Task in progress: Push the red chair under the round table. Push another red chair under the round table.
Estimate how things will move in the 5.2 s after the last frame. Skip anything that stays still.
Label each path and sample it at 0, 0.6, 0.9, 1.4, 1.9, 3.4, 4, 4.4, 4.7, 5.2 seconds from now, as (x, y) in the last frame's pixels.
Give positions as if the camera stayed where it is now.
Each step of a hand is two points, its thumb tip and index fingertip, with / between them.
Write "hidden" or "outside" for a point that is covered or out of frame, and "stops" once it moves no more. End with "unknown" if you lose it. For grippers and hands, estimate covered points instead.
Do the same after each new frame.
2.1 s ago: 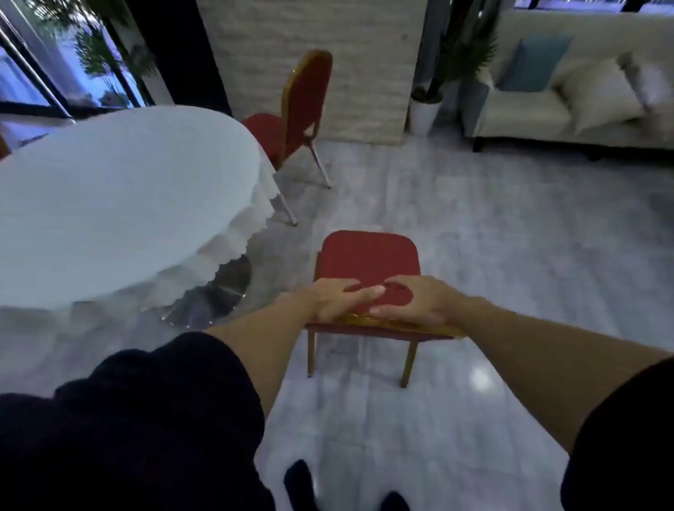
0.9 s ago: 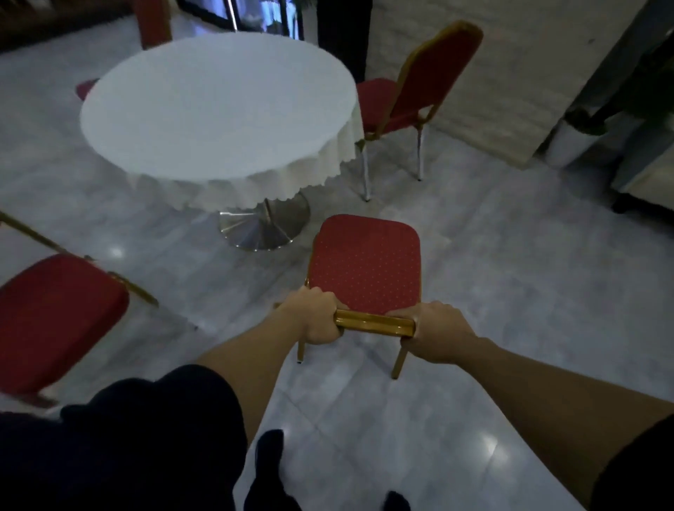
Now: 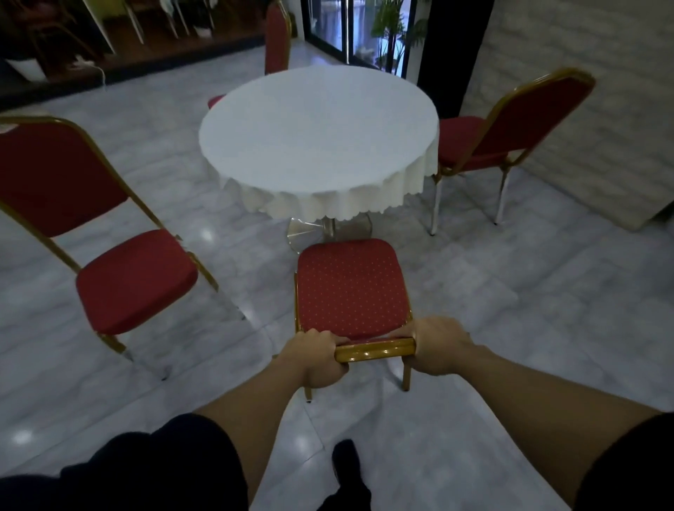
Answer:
red chair with gold legs: (353, 311) (342, 253) (340, 250) (346, 247) (380, 237) stops
red chair with silver legs: (493, 139) (493, 139) (493, 139) (493, 139) (493, 139) (493, 139) (487, 130) (486, 135) (485, 134) (479, 139)
left hand: (346, 361)/(354, 358) (335, 250)/(345, 248) (330, 238)/(343, 236) (367, 223)/(343, 221) (465, 126)/(442, 126) (597, 47)/(568, 43) (559, 85)/(539, 88) (543, 90)/(539, 95) (552, 88)/(546, 96) (559, 90)/(556, 94)
right hand: (404, 352)/(384, 346) (382, 246)/(371, 248) (375, 228)/(360, 229) (368, 218)/(372, 215) (489, 123)/(496, 125) (616, 48)/(611, 54) (575, 82)/(561, 73) (566, 88)/(554, 90) (570, 87)/(556, 92) (573, 83)/(566, 87)

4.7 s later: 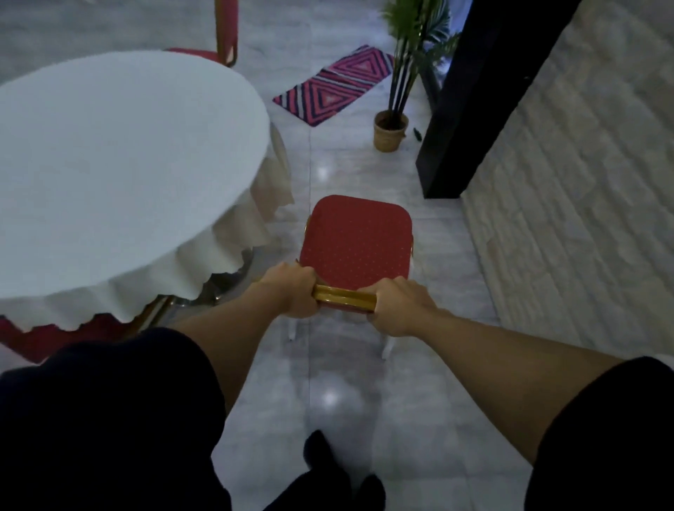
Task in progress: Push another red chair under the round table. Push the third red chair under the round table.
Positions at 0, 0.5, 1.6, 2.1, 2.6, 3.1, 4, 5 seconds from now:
red chair with silver legs: (356, 263) (341, 266) (312, 282) (294, 260) (293, 250) (297, 224) stops
left hand: (317, 301)/(316, 304) (336, 307)/(339, 310) (408, 295)/(414, 288) (366, 227)/(358, 225) (361, 187)/(349, 190) (376, 100)/(339, 139) outside outside
right hand: (371, 312)/(350, 303) (390, 304)/(371, 305) (423, 254)/(410, 266) (373, 196)/(357, 206) (359, 161)/(352, 167) (371, 117)/(349, 131) outside outside

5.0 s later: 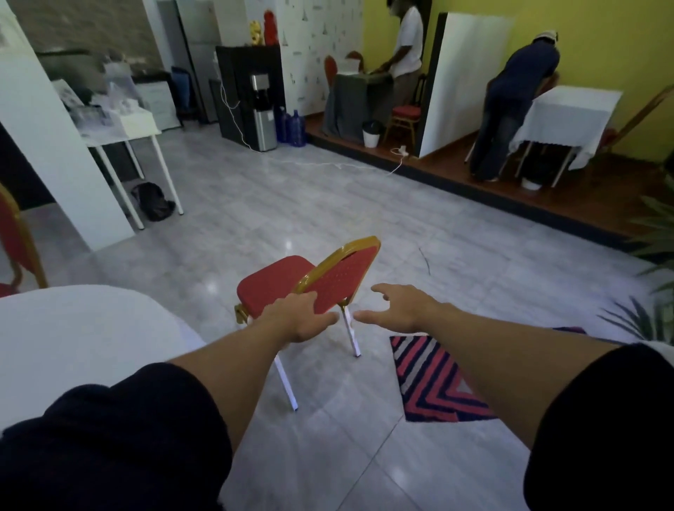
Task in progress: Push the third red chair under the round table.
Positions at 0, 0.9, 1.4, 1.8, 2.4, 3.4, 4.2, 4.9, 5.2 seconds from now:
red chair with silver legs: (305, 290) (310, 283) (302, 290) (302, 292) (286, 305) (279, 329) (257, 353) (233, 382) (227, 376)
left hand: (341, 310)/(315, 301) (353, 259)/(324, 248) (330, 273)/(335, 271) (329, 272)/(330, 267) (338, 263)/(345, 258) (349, 239)/(349, 240) (325, 249)/(320, 248) (282, 269)/(269, 272) (277, 242)/(265, 262)
right hand: (353, 313)/(370, 286) (365, 258)/(351, 228) (355, 257)/(345, 257) (358, 252)/(358, 255) (349, 240)/(348, 246) (332, 223)/(329, 233) (302, 230)/(301, 241) (256, 249)/(253, 261) (270, 231)/(262, 240)

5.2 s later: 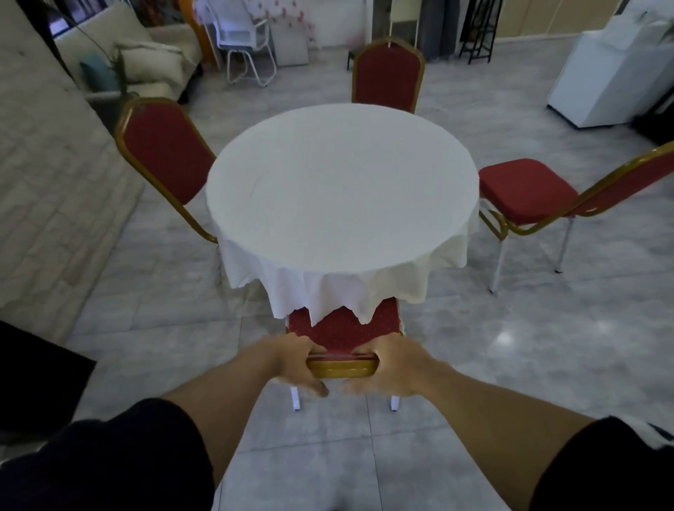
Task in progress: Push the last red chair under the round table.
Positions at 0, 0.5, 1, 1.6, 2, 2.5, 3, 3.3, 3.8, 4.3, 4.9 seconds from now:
red chair with silver legs: (344, 339) (384, 335) stops
red chair with gold frame: (558, 195) (558, 195) (558, 195) (558, 195) (558, 195) (558, 195) (551, 192) (552, 192) (539, 194) (544, 205) (547, 221)
left hand: (327, 394)/(324, 367) (508, 284)/(484, 252) (650, 227)/(616, 201) outside outside outside (667, 159)/(651, 161) (665, 158)/(655, 159) (671, 156)/(657, 161) outside outside
right hand: (343, 386)/(355, 376) (541, 274)/(540, 258) outside outside outside outside outside/(669, 148) outside/(670, 151) outside outside outside

